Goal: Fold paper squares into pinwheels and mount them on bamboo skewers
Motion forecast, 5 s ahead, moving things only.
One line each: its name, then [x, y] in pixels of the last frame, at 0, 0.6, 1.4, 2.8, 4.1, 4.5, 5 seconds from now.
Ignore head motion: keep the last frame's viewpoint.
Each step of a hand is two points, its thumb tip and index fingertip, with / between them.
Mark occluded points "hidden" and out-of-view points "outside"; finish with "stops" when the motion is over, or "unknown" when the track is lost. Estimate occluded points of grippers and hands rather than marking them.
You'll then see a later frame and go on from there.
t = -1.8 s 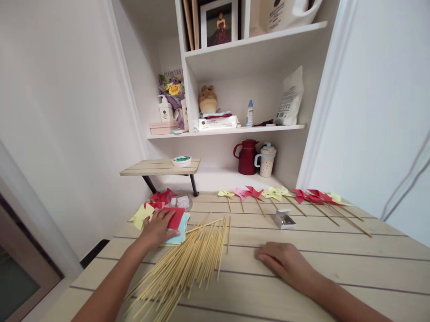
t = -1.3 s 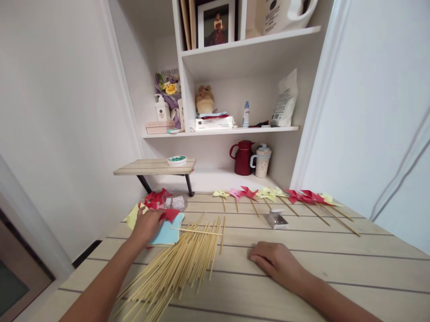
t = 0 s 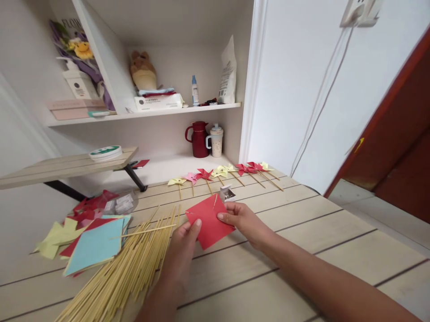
red paper square: [210, 221] [214, 217] [203, 221] [196, 219] [200, 220] [200, 222] [211, 229]
left hand: [205, 220]/[209, 217] [206, 223]/[213, 222] [199, 220]/[202, 217] [192, 221]/[196, 218] [206, 227]/[208, 218] [206, 227]/[210, 226] [214, 235]/[215, 239]
right hand: [217, 215]/[215, 216] [220, 209]/[219, 207] [218, 212]/[217, 197] [211, 229]/[207, 231] [210, 226]/[216, 236] [209, 228]/[214, 236] [221, 219]/[219, 190]

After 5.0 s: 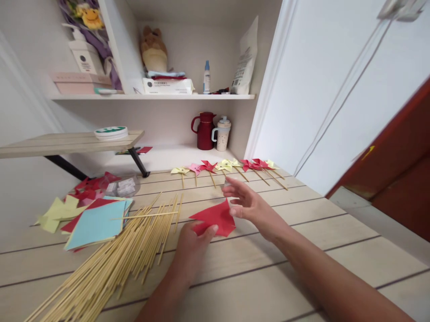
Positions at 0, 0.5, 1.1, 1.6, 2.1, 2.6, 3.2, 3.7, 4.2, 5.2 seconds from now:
red paper square: [215, 218] [220, 223] [217, 206] [212, 210] [213, 213] [214, 214] [200, 214] [191, 211] [197, 212] [201, 209]
left hand: [218, 225]/[219, 228] [221, 229]/[220, 237] [218, 216]/[214, 207] [213, 216]/[216, 218] [215, 219]/[215, 226] [215, 215]/[215, 213] [203, 212]/[205, 218] [193, 210]/[193, 218] [201, 212]/[202, 219] [206, 214]/[207, 219]
right hand: [227, 209]/[226, 181] [223, 224]/[231, 225] [221, 203]/[223, 208] [219, 207]/[219, 210] [217, 209]/[218, 214] [218, 208]/[217, 211] [226, 200]/[222, 196] [213, 232]/[200, 224] [211, 225]/[208, 224] [212, 217]/[219, 225]

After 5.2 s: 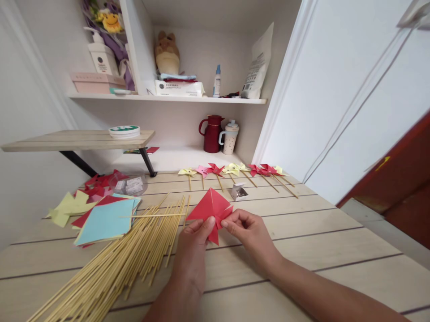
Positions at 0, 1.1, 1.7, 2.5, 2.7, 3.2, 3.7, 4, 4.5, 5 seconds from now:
red paper square: [212, 212] [213, 214] [226, 224] [233, 216] [236, 208] [230, 217] [226, 221] [223, 221] [224, 222] [228, 223]
left hand: [217, 217]/[217, 223] [210, 216]/[209, 224] [218, 223]/[226, 228] [220, 220]/[215, 206] [204, 208]/[198, 199] [231, 221]/[225, 221] [225, 219]/[223, 222] [223, 219]/[224, 224] [223, 220]/[225, 225] [227, 221]/[228, 230]
right hand: [222, 221]/[229, 230] [232, 213]/[240, 186] [231, 221]/[227, 219] [234, 216]/[232, 221] [239, 207]/[240, 214] [231, 217]/[233, 222] [230, 215]/[229, 223] [231, 210]/[229, 223] [230, 211]/[224, 223] [229, 215]/[231, 225]

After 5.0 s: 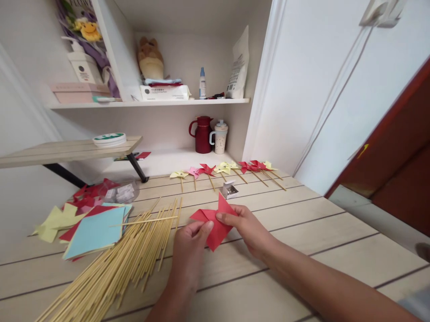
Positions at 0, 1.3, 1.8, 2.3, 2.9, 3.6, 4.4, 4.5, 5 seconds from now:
red paper square: [216, 222] [214, 221] [194, 213] [197, 213] [203, 211] [205, 211] [214, 218] [216, 221] [220, 218]
left hand: [214, 220]/[217, 229] [214, 219]/[215, 222] [191, 212]/[193, 217] [194, 214]/[198, 220] [202, 215]/[201, 219] [205, 215]/[204, 219] [205, 220]/[209, 224] [207, 222]/[213, 225] [206, 218]/[203, 206]
right hand: [216, 214]/[219, 224] [214, 217]/[217, 225] [214, 223]/[214, 194] [210, 230]/[206, 231] [210, 219]/[217, 226] [211, 219]/[221, 227] [216, 222]/[218, 194] [215, 223]/[215, 206] [219, 216]/[226, 221]

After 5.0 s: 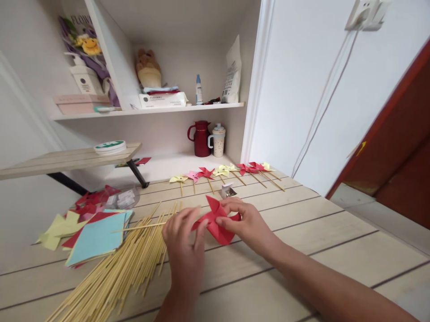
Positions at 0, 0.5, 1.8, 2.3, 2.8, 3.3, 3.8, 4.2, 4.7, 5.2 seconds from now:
red paper square: [216, 221] [215, 215] [204, 227] [191, 223] [197, 222] [201, 223] [203, 223] [202, 224] [206, 222] [208, 221]
left hand: [203, 221]/[200, 210] [204, 220]/[210, 217] [204, 223]/[204, 225] [189, 219]/[189, 221] [196, 221]/[197, 227] [200, 221]/[201, 222] [203, 222]/[204, 222] [201, 223]/[202, 222] [205, 223]/[205, 220] [210, 223]/[208, 221]
right hand: [215, 219]/[223, 224] [217, 212]/[221, 220] [216, 212]/[210, 213] [215, 231]/[203, 225] [208, 232]/[206, 234] [208, 226]/[211, 231] [208, 227]/[213, 233] [207, 228]/[214, 231] [207, 227]/[209, 206] [208, 228]/[208, 226]

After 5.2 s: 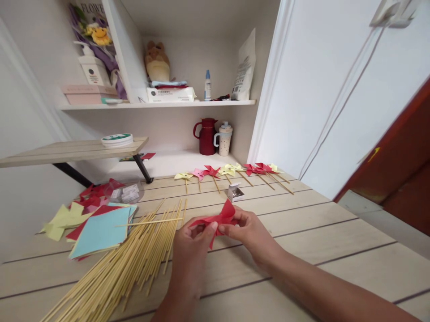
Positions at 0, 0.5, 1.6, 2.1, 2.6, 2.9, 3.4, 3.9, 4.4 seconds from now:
left hand: [220, 222]/[217, 219] [212, 212]/[216, 219] [218, 220]/[217, 225] [214, 221]/[213, 235] [216, 222]/[213, 235] [210, 216]/[219, 228] [215, 221]/[217, 223] [212, 218]/[208, 221] [193, 207]/[195, 207]
right hand: [218, 227]/[218, 225] [221, 222]/[222, 223] [218, 224]/[216, 225] [215, 229]/[219, 234] [215, 230]/[212, 228] [217, 226]/[213, 226] [220, 223]/[216, 222] [220, 221]/[218, 225] [226, 214]/[222, 216]

